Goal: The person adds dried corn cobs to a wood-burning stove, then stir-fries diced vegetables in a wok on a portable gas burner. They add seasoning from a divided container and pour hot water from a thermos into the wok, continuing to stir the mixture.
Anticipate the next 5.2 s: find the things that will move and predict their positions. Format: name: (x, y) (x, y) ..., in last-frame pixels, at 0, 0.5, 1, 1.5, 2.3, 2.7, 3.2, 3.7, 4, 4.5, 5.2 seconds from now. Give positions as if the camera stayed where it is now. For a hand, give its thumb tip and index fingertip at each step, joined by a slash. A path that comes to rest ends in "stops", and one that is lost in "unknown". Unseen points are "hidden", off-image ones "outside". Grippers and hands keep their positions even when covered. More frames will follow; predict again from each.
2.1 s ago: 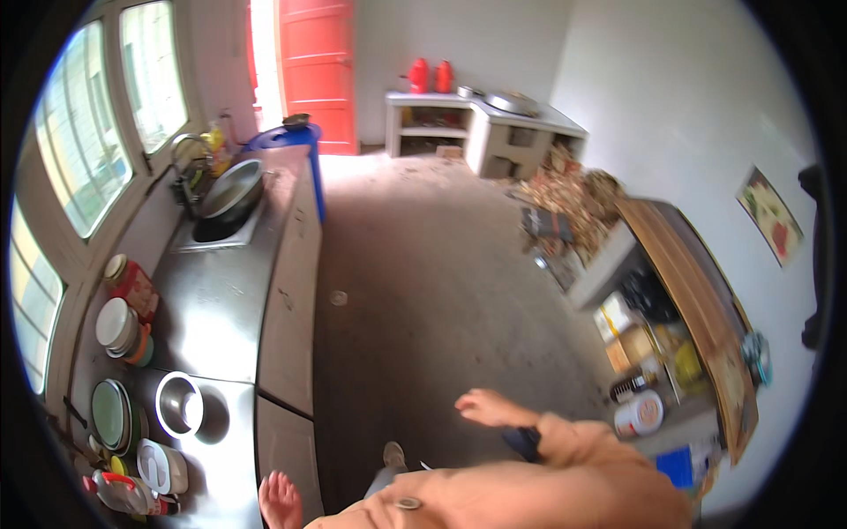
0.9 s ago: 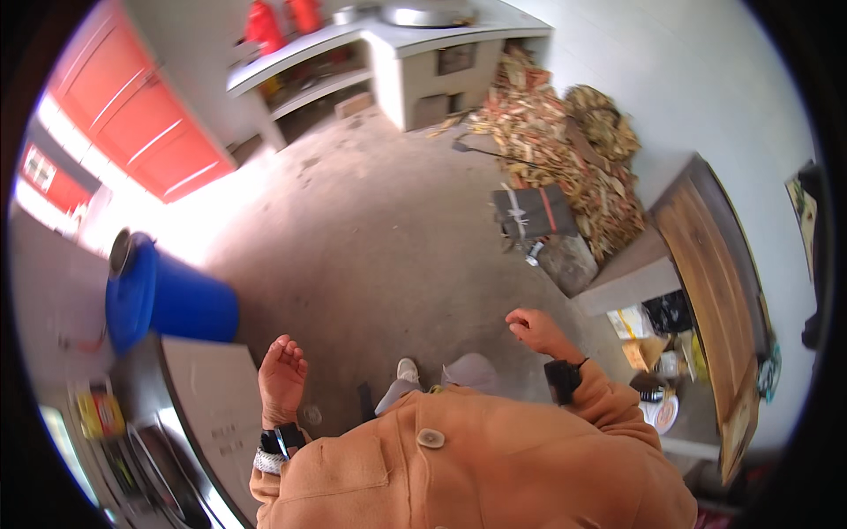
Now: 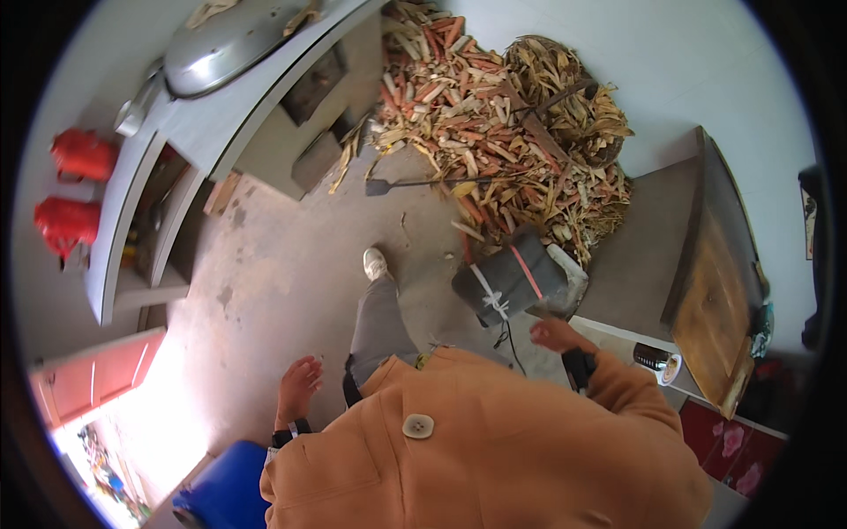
dark metal firebox door: (314, 86) (314, 86) (314, 86) (314, 86) (316, 81) (316, 86) (378, 50) stops
handful of corn cobs and husks: hidden hidden (448, 139) (449, 153) (449, 158) (445, 129) (427, 105) (311, 93) (308, 90) hidden hidden
long white corn cob: hidden hidden hidden hidden hidden hidden (461, 122) (304, 113) (381, 161) stops
left hand: (305, 362)/(311, 357) (335, 192)/(344, 198) (367, 182)/(370, 184) (361, 180)/(362, 181) (314, 82)/(324, 80) (333, 80)/(342, 80) (395, 159)/(402, 158) (372, 184)/(374, 181) (377, 182)/(379, 179) (380, 185)/(383, 182) (370, 179)/(375, 177)
right hand: (529, 341)/(532, 336) (570, 202)/(566, 207) (452, 147)/(443, 128) (453, 155)/(442, 144) (456, 168)/(443, 150) (446, 138)/(444, 124) (429, 89)/(417, 99) (332, 87)/(327, 96) (366, 120)/(362, 120) (521, 187)/(520, 187) (554, 134)/(553, 133)

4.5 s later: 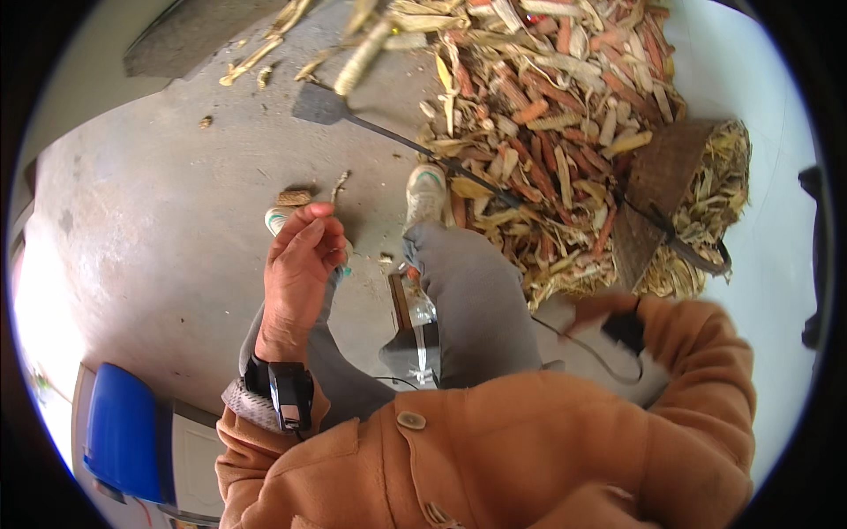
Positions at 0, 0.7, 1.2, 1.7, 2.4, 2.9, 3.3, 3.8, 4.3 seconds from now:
bunch of dried corn husks: hidden hidden (483, 64) (486, 79) (482, 59) (592, 46) hidden hidden hidden
left hand: (318, 221)/(330, 209) (289, 238)/(309, 221) (307, 296)/(313, 277) (309, 289)/(315, 265) (316, 276)/(319, 255) (342, 245)/(352, 231) (320, 250)/(332, 237) (321, 262)/(331, 248) (327, 277)/(335, 260)
right hand: (563, 330)/(558, 303) (660, 319)/(658, 301) (469, 70)/(491, 26) (494, 72)/(507, 56) (480, 67)/(498, 52) (536, 62)/(507, 26) unknown

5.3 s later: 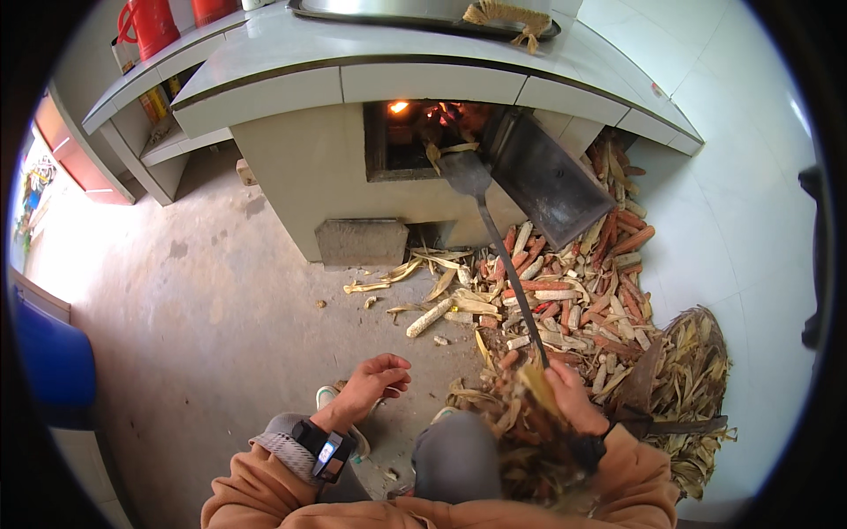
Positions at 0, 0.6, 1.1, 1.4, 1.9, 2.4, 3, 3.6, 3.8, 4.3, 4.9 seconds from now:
long-handled fire shovel: (510, 271) (468, 203) (507, 290) (475, 384) (443, 389) stops
bundle of long pale corn husks: hidden hidden hidden hidden (452, 284) (428, 269) (465, 337) (463, 355) (473, 346) (448, 331) (451, 374)
left hand: (402, 370)/(407, 369) (405, 369)/(412, 368) (399, 370)/(405, 370) (398, 371)/(405, 371) (399, 379)/(407, 374) (368, 366)/(374, 361) (376, 368)/(381, 368) (393, 376)/(395, 375) stops
right hand: (546, 370)/(542, 375) (495, 239)/(487, 249) (551, 381)/(546, 385) (522, 434)/(522, 435) (466, 349)/(459, 334) (433, 295)/(422, 274) (469, 363)/(475, 341) (489, 386)/(497, 349) (508, 367)/(510, 350) (468, 338)/(463, 314) (470, 401)/(468, 363)

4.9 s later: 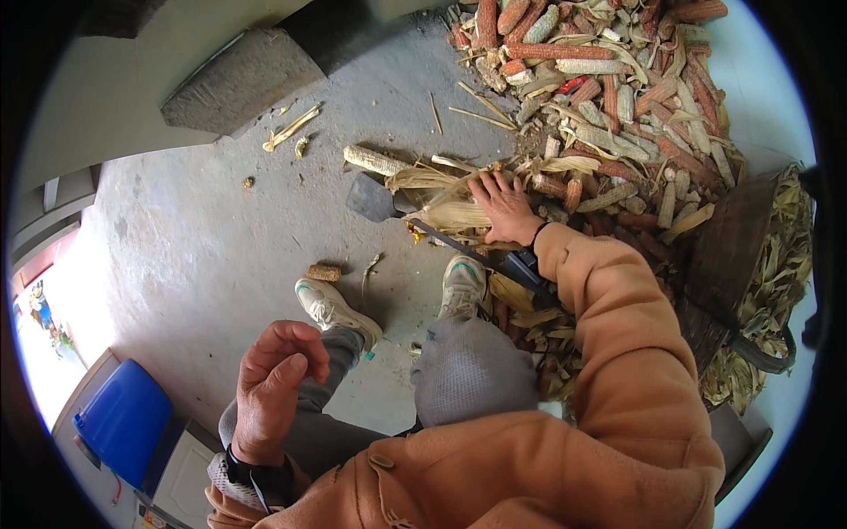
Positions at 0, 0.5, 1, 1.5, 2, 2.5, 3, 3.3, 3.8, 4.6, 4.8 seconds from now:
long white corn cob: (379, 161) (379, 161) (379, 161) (379, 161) (391, 163) (384, 125) hidden hidden hidden hidden hidden
bundle of long pale corn husks: (453, 205) (447, 201) (433, 55) hidden hidden hidden hidden hidden hidden hidden hidden
left hand: (300, 358)/(313, 334) (303, 355)/(314, 336) (306, 346)/(319, 334) (277, 356)/(289, 345) (276, 372)/(288, 357) (290, 364)/(303, 351) (287, 357)/(302, 344) (295, 354)/(308, 344) (299, 344)/(313, 334) (284, 339)/(298, 335) (228, 471)/(244, 467)
right hand: (489, 236)/(473, 181) (478, 218)/(467, 192) (455, 134)/(440, 102) unknown

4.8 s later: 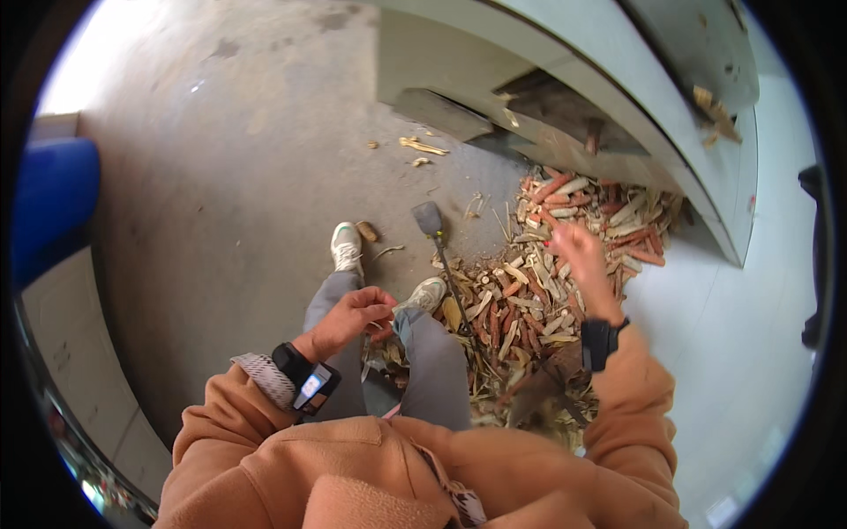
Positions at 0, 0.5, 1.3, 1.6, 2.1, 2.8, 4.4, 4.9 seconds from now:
smartphone: hidden hidden hidden hidden hidden (99, 488) outside outside
left hand: (385, 303)/(389, 305) (227, 493)/(231, 486) (180, 504)/(181, 499) (170, 498)/(170, 493) (150, 487)/(149, 482) outside/(179, 525) outside outside
right hand: (552, 234)/(554, 240) (461, 472)/(462, 436) (197, 393)/(190, 357) (143, 335)/(149, 320) (78, 353)/(81, 344) unknown

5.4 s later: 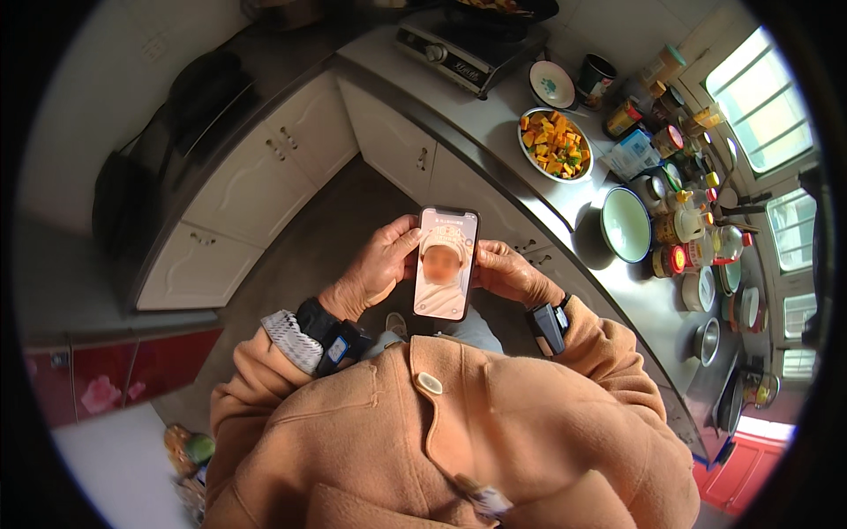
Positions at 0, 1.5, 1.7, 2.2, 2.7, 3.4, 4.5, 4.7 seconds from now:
black wok with wooden handle: (500, 9) (500, 9) (500, 9) outside outside outside stops
metal spatula: hidden (503, 10) (503, 10) (505, 9) (512, 6) (487, 2) (543, 5) outside
left hand: (420, 231)/(436, 225) (373, 33)/(382, 37) (367, 18)/(376, 20) outside outside stops
right hand: (480, 249)/(454, 253) (434, 278)/(438, 283) (426, 266)/(431, 272) (523, 25)/(526, 10) (541, 11)/(538, 12) outside/(507, 1) (559, 5)/(561, 9) outside

